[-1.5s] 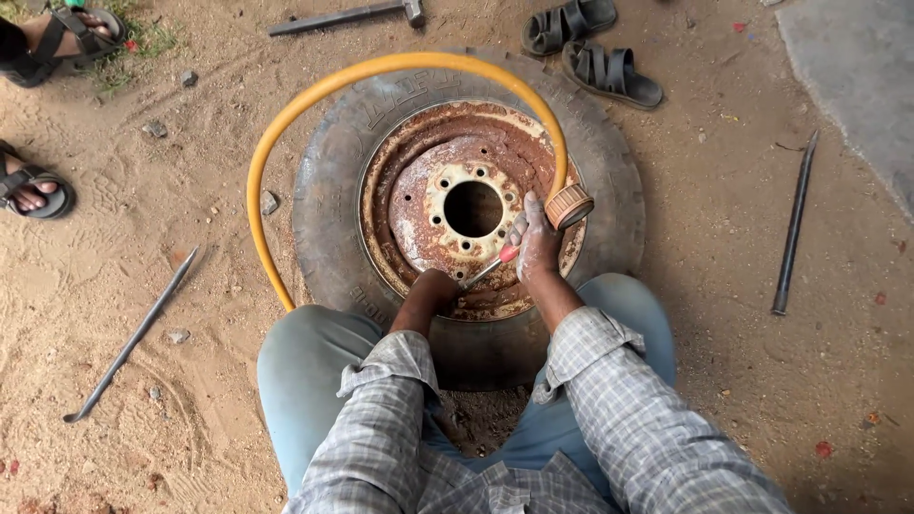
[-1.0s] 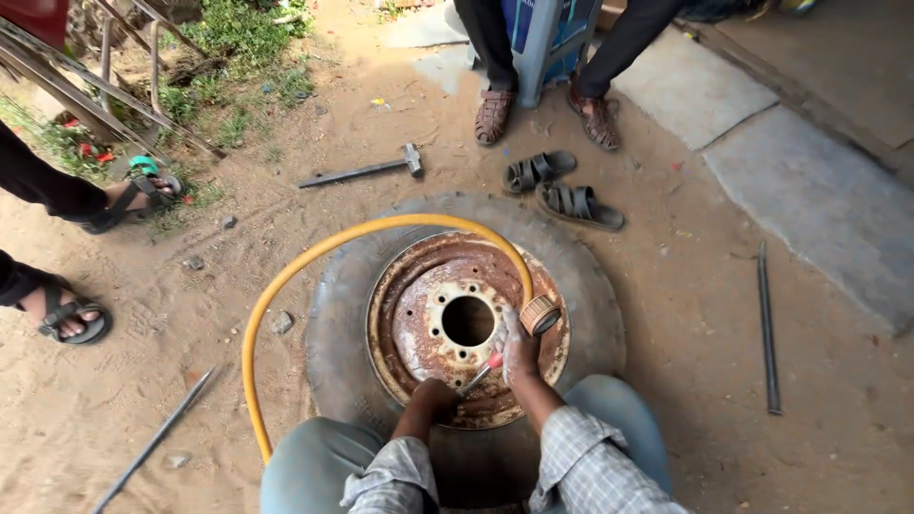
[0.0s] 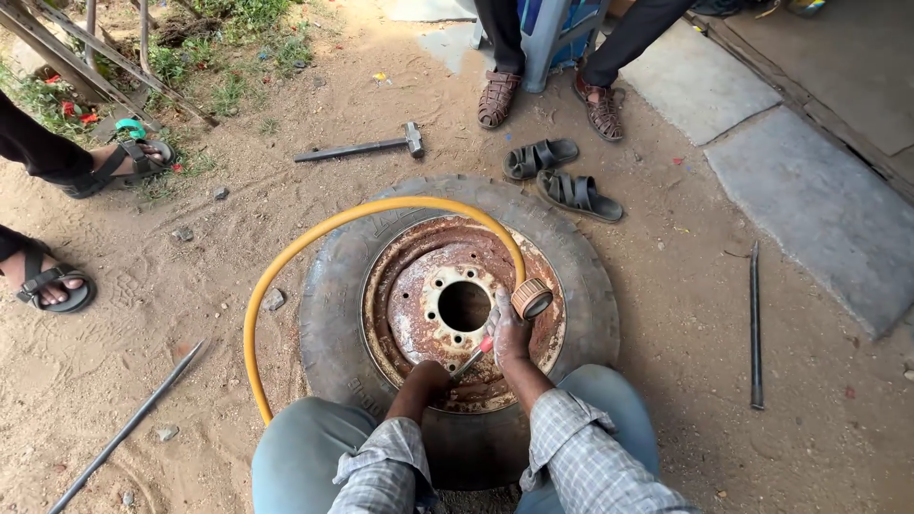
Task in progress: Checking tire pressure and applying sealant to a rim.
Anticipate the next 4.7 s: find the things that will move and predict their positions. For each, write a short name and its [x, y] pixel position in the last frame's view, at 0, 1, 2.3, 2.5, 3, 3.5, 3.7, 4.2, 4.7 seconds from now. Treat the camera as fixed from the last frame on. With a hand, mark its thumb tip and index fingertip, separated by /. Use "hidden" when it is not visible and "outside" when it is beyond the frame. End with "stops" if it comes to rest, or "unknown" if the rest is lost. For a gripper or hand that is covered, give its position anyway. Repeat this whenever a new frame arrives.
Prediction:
yellow air hose with metal chuck: [328, 224] [339, 217] [343, 218] [345, 214] [341, 215] [340, 215] [341, 215] [346, 210] [350, 203]

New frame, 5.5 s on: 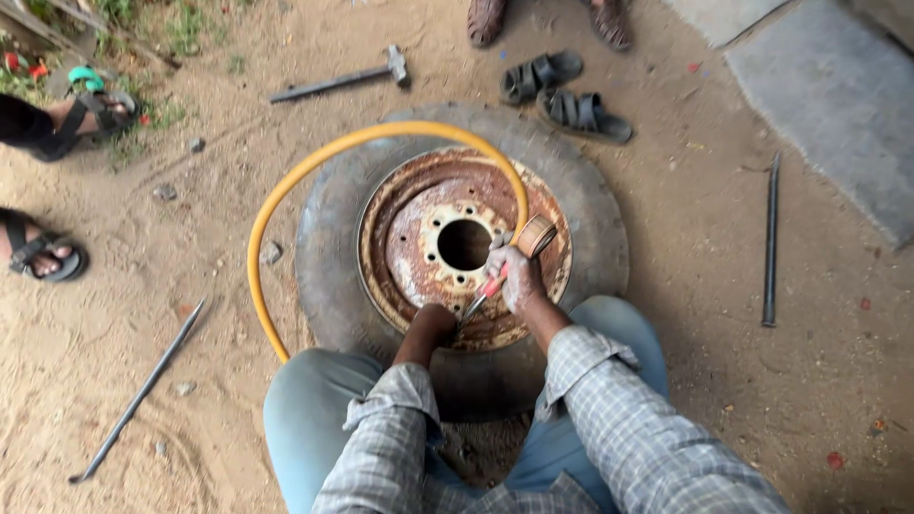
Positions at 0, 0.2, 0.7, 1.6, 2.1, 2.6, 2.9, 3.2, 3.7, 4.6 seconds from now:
yellow air hose with metal chuck: [328, 150] [336, 141] [331, 129] [311, 150] stops

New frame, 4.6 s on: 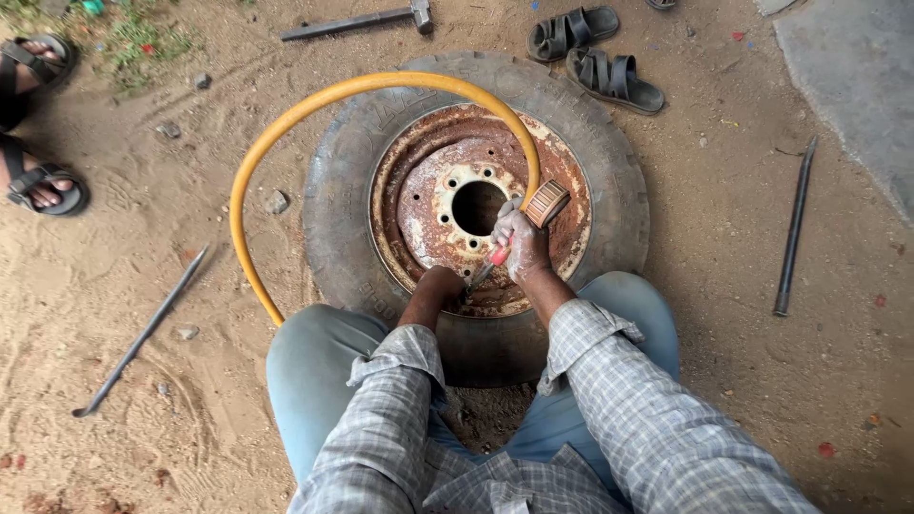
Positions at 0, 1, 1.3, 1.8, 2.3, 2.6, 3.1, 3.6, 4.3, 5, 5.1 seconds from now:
dial tire pressure gauge with red handle: [543, 206] [543, 206] [546, 204] [551, 207] [552, 207] [542, 197] [525, 150] [467, 180] [455, 181] stops
yellow air hose with metal chuck: [317, 100] [319, 102] [319, 100] [326, 101] [330, 102] [326, 98] [326, 114] [307, 116] stops
left hand: [464, 293]/[456, 301] [468, 281]/[457, 295] [466, 284]/[459, 302] [472, 277]/[454, 291] [473, 277]/[453, 289] [469, 278]/[453, 293] [450, 257]/[437, 263] [474, 277]/[464, 281] [470, 279]/[456, 275] [471, 271]/[460, 270] [471, 269]/[460, 268]
right hand: [504, 220]/[505, 213] [505, 220]/[505, 214] [505, 220]/[506, 213] [509, 220]/[511, 213] [511, 220]/[514, 214] [504, 215]/[507, 209] [497, 162]/[500, 168] [452, 194]/[452, 210] [447, 208]/[436, 203] [440, 202]/[431, 201] [441, 199]/[433, 199]

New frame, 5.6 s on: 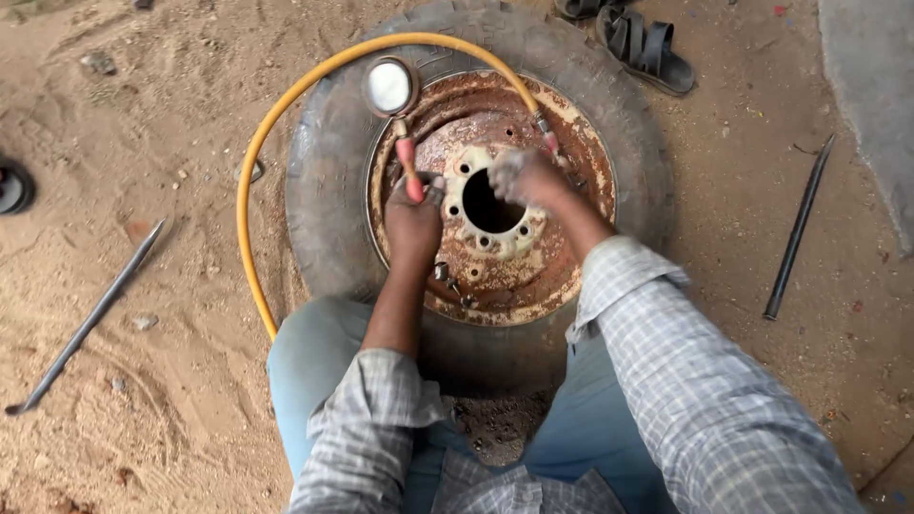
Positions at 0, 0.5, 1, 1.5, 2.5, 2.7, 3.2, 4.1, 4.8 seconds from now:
dial tire pressure gauge with red handle: [398, 121] [395, 101] [389, 105] [361, 91] [233, 159] [234, 161] [265, 149] [257, 152] [250, 155]
left hand: [447, 183]/[443, 187] [416, 143]/[419, 158] [414, 149]/[412, 178] [388, 144]/[384, 160] [275, 141]/[273, 155] [278, 143]/[273, 145] [305, 139]/[305, 147] [296, 141]/[298, 151] [291, 147]/[290, 153]
right hand: [495, 181]/[487, 174] [478, 195]/[480, 189] [488, 200]/[487, 196] [489, 204]/[486, 214] [606, 380]/[529, 406] [509, 310]/[479, 301] [484, 293]/[468, 265] [474, 271]/[470, 262] [456, 270]/[468, 258]

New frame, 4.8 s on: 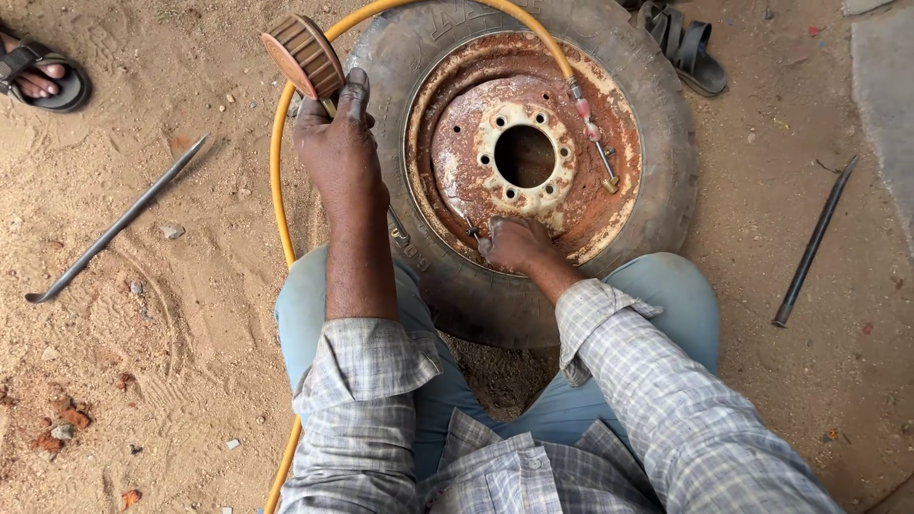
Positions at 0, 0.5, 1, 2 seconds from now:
dial tire pressure gauge with red handle: [314, 80] [311, 85] [317, 84] [379, 107]
left hand: [358, 78]/[353, 86] [355, 82]/[350, 87] [358, 84]/[353, 91] [411, 102]/[413, 111]
right hand: [484, 244]/[496, 233] [481, 242]/[501, 237] [481, 246]/[502, 247] [476, 175]/[494, 186]

